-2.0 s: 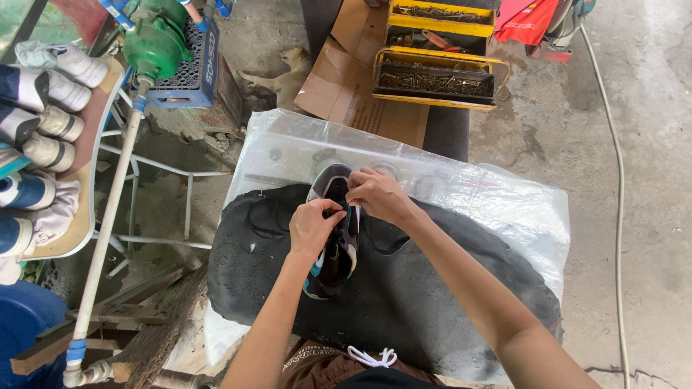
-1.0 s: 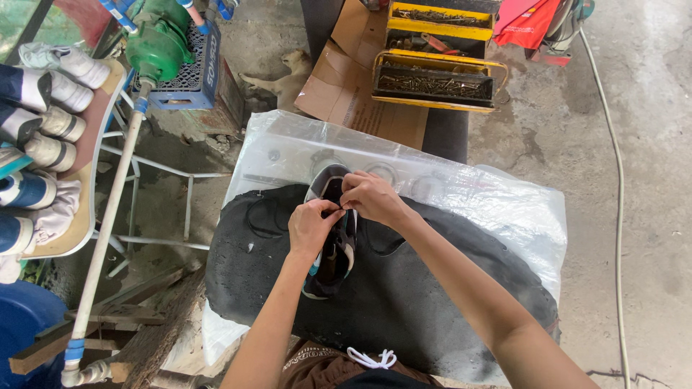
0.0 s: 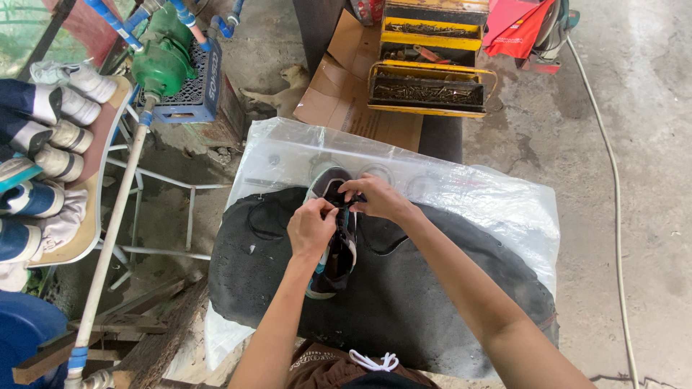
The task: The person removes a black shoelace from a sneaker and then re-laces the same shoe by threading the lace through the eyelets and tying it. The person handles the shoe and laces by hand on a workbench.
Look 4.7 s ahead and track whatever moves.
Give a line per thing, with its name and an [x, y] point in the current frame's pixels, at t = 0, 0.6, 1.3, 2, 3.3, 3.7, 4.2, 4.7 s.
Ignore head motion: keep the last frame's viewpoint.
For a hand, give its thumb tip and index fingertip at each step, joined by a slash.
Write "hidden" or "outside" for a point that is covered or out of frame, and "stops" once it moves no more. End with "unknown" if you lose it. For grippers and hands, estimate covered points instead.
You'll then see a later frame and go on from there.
black, grey and teal sneaker: [334, 234] [338, 231] [335, 224] [343, 237] [331, 226] [330, 226] [324, 229] [322, 227]
black shoelace: [346, 206] [345, 215] [352, 227] [350, 223] [339, 216] [335, 208] [329, 215] [327, 211]
left hand: [337, 208]/[330, 210] [359, 260]/[350, 235] [360, 250]/[353, 228] [333, 224]/[331, 213] [299, 253]/[298, 254] [332, 203]/[322, 200] [321, 220]/[316, 222] [320, 211]/[322, 215]
right hand: [352, 211]/[340, 192] [359, 218]/[353, 215] [415, 290]/[412, 295] [364, 238]/[372, 224] [372, 226]/[375, 224] [342, 210]/[351, 209] [341, 219]/[344, 218] [338, 214]/[340, 210]

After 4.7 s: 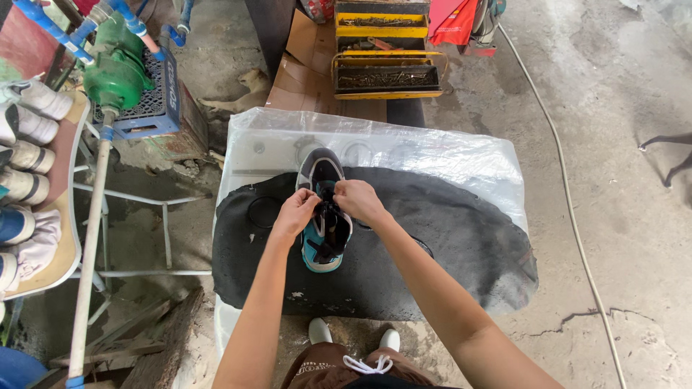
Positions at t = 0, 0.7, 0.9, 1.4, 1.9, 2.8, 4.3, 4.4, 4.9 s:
black, grey and teal sneaker: [323, 211] [334, 198] [333, 197] [350, 204] [350, 204] [350, 204] [347, 209] stops
black shoelace: [325, 196] [333, 181] [335, 184] [355, 224] [366, 291] [360, 287] [345, 196] stops
left hand: [319, 196]/[320, 200] [317, 167]/[319, 173] [315, 183]/[321, 197] [342, 242]/[351, 254] [367, 317]/[378, 323] [361, 320]/[366, 327] [339, 191]/[329, 188] [338, 187]/[326, 185] [339, 186]/[332, 187]
right hand: [336, 196]/[337, 193] [345, 172]/[347, 176] [353, 180]/[351, 192] [367, 242]/[366, 251] [382, 329]/[383, 336] [365, 339]/[368, 344] [350, 193]/[361, 191] [349, 190]/[358, 188] [351, 196]/[356, 196]

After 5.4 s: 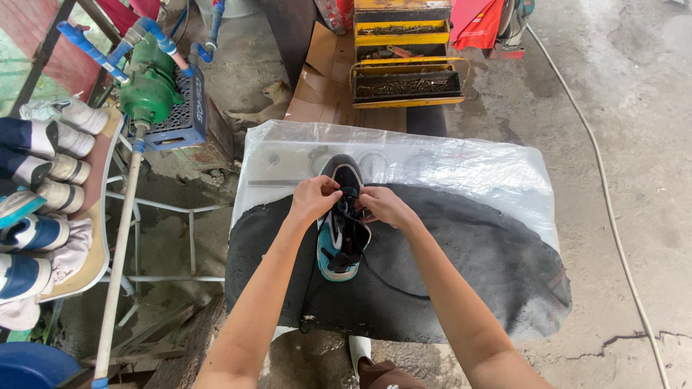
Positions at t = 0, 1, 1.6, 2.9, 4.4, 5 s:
black, grey and teal sneaker: [342, 218] [341, 206] [336, 206] [344, 173] stops
black shoelace: [347, 203] [341, 196] [337, 191] [340, 243] [358, 263] [357, 263]
left hand: [340, 194]/[335, 188] [323, 162]/[316, 157] [318, 162]/[312, 158] [333, 322]/[336, 319] [378, 367]/[373, 358] [382, 370]/[376, 360]
right hand: [361, 197]/[351, 201] [357, 190]/[359, 198] [362, 188]/[352, 195] [344, 299]/[341, 299] [372, 351]/[372, 345] [372, 358]/[374, 352]

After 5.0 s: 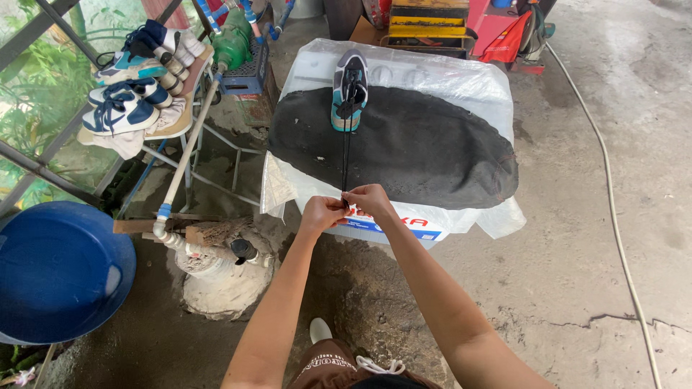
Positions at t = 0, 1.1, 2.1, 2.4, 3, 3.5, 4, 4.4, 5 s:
black, grey and teal sneaker: [349, 92] [349, 92] [340, 109] [342, 111] [340, 105] [337, 105] [336, 97] [336, 101] [336, 105]
black shoelace: [347, 148] [363, 120] [394, 145] stops
left hand: [349, 209]/[347, 207] [323, 106]/[329, 107] [342, 109]/[334, 97] [335, 110]/[331, 105] [326, 102]/[319, 103] [326, 97]/[321, 92] [332, 84]/[334, 78] [330, 105]/[323, 89] [337, 105]/[333, 103]
right hand: [343, 194]/[346, 198] [399, 120]/[396, 126] [352, 106]/[361, 92] [358, 105]/[360, 97] [356, 100]/[347, 88] [336, 116]/[345, 103] [339, 90]/[336, 92] [333, 110]/[339, 103] [338, 124]/[330, 117]

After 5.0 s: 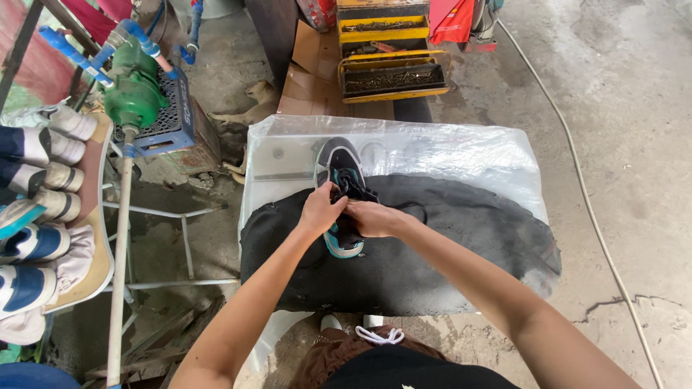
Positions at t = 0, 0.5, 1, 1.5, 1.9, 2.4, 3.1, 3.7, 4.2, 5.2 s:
black, grey and teal sneaker: [342, 196] [345, 199] [353, 195] [369, 201] [393, 199] [391, 204] [392, 203] [396, 203] [391, 199] [384, 197]
black shoelace: [348, 184] [356, 189] [362, 189] [362, 175] [416, 200] [432, 197] [394, 188] [415, 181] [417, 209] [432, 165]
left hand: [346, 199]/[337, 193] [352, 214]/[358, 196] [356, 210]/[361, 203] [351, 197]/[340, 187] [375, 194]/[363, 183] [383, 206]/[392, 192] [379, 169]/[385, 172] [412, 186]/[416, 177] [411, 198]/[417, 184] [389, 212]/[372, 191]
right hand: [352, 224]/[337, 213] [375, 200]/[375, 194] [375, 218]/[374, 199] [384, 196]/[388, 188] [424, 202]/[426, 199] [463, 213]/[468, 203] [392, 216]/[379, 194] [401, 205]/[388, 199] [404, 207]/[406, 215] [481, 157]/[470, 139]

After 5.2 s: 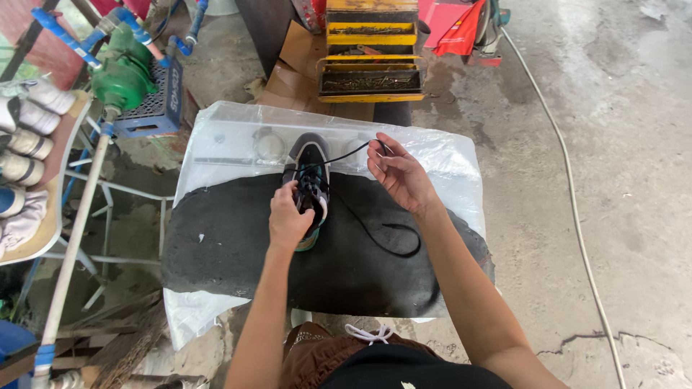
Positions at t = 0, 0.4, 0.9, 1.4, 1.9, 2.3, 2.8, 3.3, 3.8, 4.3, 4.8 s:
black, grey and teal sneaker: [308, 191] [305, 194] [281, 182] [269, 188] [272, 189] [272, 191] [272, 193] [272, 194] [272, 193] [274, 192] [280, 194]
black shoelace: [337, 160] [321, 172] [291, 167] [277, 167] [283, 170] stops
left hand: [309, 206]/[293, 184] [284, 182]/[279, 177] [263, 179]/[264, 168] [281, 193]/[274, 185] [288, 187]/[284, 183] [287, 183]/[284, 181] [286, 187]/[284, 183] [289, 189]/[285, 186] [289, 187]/[285, 183] [289, 188]/[285, 186] [275, 193]/[273, 193]
right hand: [386, 156]/[378, 137] [348, 162]/[342, 168] [319, 164]/[314, 155] [297, 169]/[297, 164] [296, 175]/[297, 173] [294, 173]/[291, 167] [298, 175]/[295, 173] [299, 181]/[298, 178] [299, 179]/[296, 176] [293, 184]/[292, 181] [306, 196]/[285, 161]

